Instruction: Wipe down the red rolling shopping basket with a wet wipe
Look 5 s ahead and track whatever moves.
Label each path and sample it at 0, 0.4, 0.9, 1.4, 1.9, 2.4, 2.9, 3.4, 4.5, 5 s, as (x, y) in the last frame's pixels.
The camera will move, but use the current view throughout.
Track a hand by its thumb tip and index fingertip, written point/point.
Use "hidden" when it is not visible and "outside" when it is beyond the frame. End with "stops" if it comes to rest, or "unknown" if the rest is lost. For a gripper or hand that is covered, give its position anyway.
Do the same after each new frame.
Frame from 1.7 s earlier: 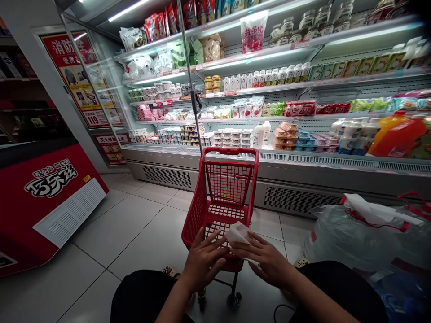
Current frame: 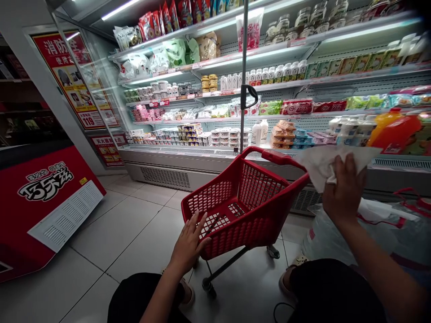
white wet wipe: (331, 165) (266, 197) (249, 206) (235, 217) (267, 195) (258, 202) (233, 217) (267, 195) (299, 183) (252, 203)
left hand: (209, 238)/(206, 215) (208, 238)/(205, 215) (219, 239)/(215, 214) (213, 240)/(213, 216) (213, 238)/(213, 215) (211, 238)/(212, 215) (214, 239)/(214, 215) (214, 238)/(212, 214) (215, 239)/(217, 216) (217, 241)/(218, 218)
right hand: (322, 182)/(327, 161) (269, 212)/(261, 196) (264, 221)/(246, 209) (243, 233)/(227, 214) (272, 212)/(261, 194) (269, 219)/(254, 202) (242, 237)/(227, 216) (273, 213)/(263, 195) (302, 196)/(302, 177) (256, 220)/(248, 204)

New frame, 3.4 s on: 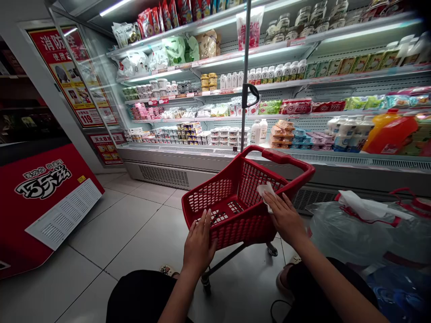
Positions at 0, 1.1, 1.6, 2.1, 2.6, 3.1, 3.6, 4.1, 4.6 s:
red rolling shopping basket: (242, 201) (243, 202) (242, 201) (242, 201) (242, 201) (240, 200) (233, 202) (227, 199) (228, 195)
white wet wipe: (266, 194) (298, 182) (250, 202) (256, 201) (245, 206) (264, 189) (228, 216) (236, 208) (244, 219)
left hand: (213, 236)/(211, 212) (214, 237)/(215, 215) (215, 238)/(216, 216) (217, 240)/(218, 217) (216, 241)/(216, 216) (209, 237)/(212, 220) (214, 243)/(216, 223) (213, 238)/(214, 215) (219, 232)/(219, 210)
right hand: (271, 211)/(262, 194) (300, 194)/(300, 176) (254, 219)/(247, 202) (257, 216)/(248, 201) (255, 221)/(240, 207) (261, 203)/(258, 188) (236, 231)/(225, 217) (234, 225)/(231, 208) (246, 239)/(240, 221)

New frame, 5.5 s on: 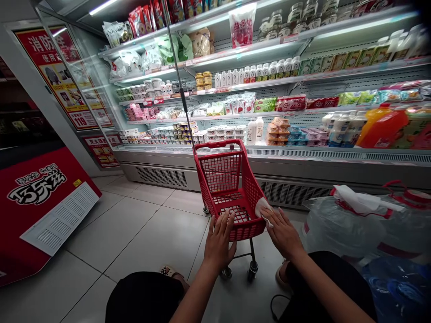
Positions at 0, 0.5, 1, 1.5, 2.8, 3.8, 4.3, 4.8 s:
red rolling shopping basket: (228, 190) (228, 188) (227, 189) (221, 192) (217, 197) stops
white wet wipe: (263, 209) (244, 217) (261, 212) (266, 213) (236, 200) (230, 201) (220, 200) (250, 200)
left hand: (234, 238)/(235, 215) (238, 233)/(239, 207) (251, 224)/(246, 200) (232, 215)/(234, 196) (218, 216)/(221, 200) (221, 216)/(223, 195) (216, 214)/(217, 199) (215, 217)/(217, 201)
right hand: (265, 224)/(259, 208) (247, 238)/(238, 219) (261, 228)/(257, 210) (270, 232)/(264, 213) (240, 216)/(236, 199) (235, 215)/(229, 199) (221, 215)/(219, 198) (251, 212)/(247, 196)

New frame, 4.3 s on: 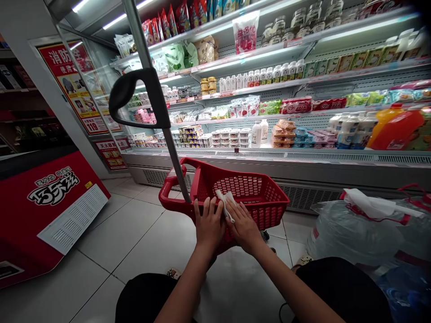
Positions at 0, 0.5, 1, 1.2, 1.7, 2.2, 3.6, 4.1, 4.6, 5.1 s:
white wet wipe: (226, 203) (256, 203) (228, 201) (232, 202) (241, 203) (250, 201) (237, 201) (229, 200) (251, 202) (267, 204)
left hand: (223, 217)/(223, 202) (222, 220)/(224, 204) (223, 219)/(222, 199) (222, 220)/(222, 198) (228, 220)/(228, 198) (215, 217)/(221, 197) (205, 215)/(209, 196) (214, 214)/(216, 195) (221, 216)/(224, 197) (220, 219)/(226, 199)
right hand: (228, 218)/(225, 200) (258, 215)/(254, 199) (228, 221)/(224, 203) (232, 221)/(227, 203) (239, 210)/(235, 196) (250, 208)/(245, 195) (238, 214)/(231, 200) (229, 215)/(221, 199) (248, 214)/(243, 199) (274, 213)/(267, 200)

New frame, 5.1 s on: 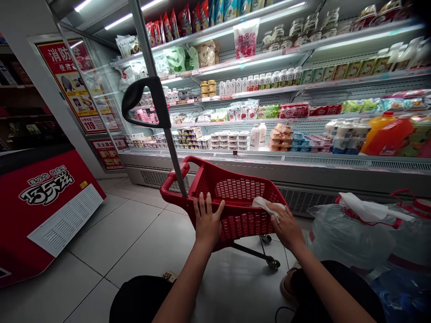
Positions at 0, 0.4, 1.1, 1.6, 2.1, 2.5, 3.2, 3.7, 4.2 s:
red rolling shopping basket: (226, 201) (226, 201) (217, 198) (209, 199) (213, 199) (214, 199) (216, 200) (221, 201) (226, 200)
white wet wipe: (265, 206) (237, 204) (245, 209) (250, 217) (243, 230) (252, 224) (254, 224) (232, 242) (248, 218)
left hand: (217, 221)/(224, 201) (217, 219)/(223, 201) (226, 225)/(230, 202) (215, 223)/(219, 200) (221, 217)/(208, 203) (222, 217)/(210, 202) (212, 217)/(211, 201) (221, 226)/(219, 210) (210, 223)/(212, 207)
right hand: (272, 216)/(264, 202) (237, 218)/(230, 203) (244, 218)/(238, 203) (255, 226)/(248, 212) (260, 243)/(246, 230) (255, 232)/(247, 217) (261, 234)/(254, 217) (241, 255)/(228, 237) (260, 224)/(250, 210)

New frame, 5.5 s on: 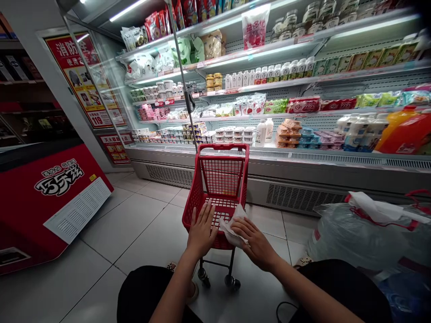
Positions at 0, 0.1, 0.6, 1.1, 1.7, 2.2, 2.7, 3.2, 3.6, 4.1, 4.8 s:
red rolling shopping basket: (218, 197) (218, 198) (221, 200) (224, 197) (227, 196) (226, 195) (221, 200) stops
white wet wipe: (233, 228) (232, 228) (242, 213) (225, 222) (233, 214) (246, 194) (232, 210) (266, 180) (250, 192) (251, 198) (250, 197)
left hand: (211, 226)/(216, 206) (210, 227)/(216, 207) (215, 234)/(223, 212) (219, 228)/(213, 207) (233, 228)/(219, 210) (222, 228)/(214, 207) (230, 226)/(219, 205) (227, 230)/(219, 208) (229, 233)/(221, 211) (232, 230)/(224, 209) (253, 218)/(240, 196)
right hand: (241, 240)/(229, 230) (241, 243)/(228, 234) (251, 218)/(240, 209) (234, 238)/(220, 223) (243, 225)/(229, 210) (253, 200)/(244, 189) (240, 218)/(227, 203) (271, 190)/(265, 173) (259, 199)/(249, 185) (259, 208)/(248, 192) (255, 208)/(245, 195)

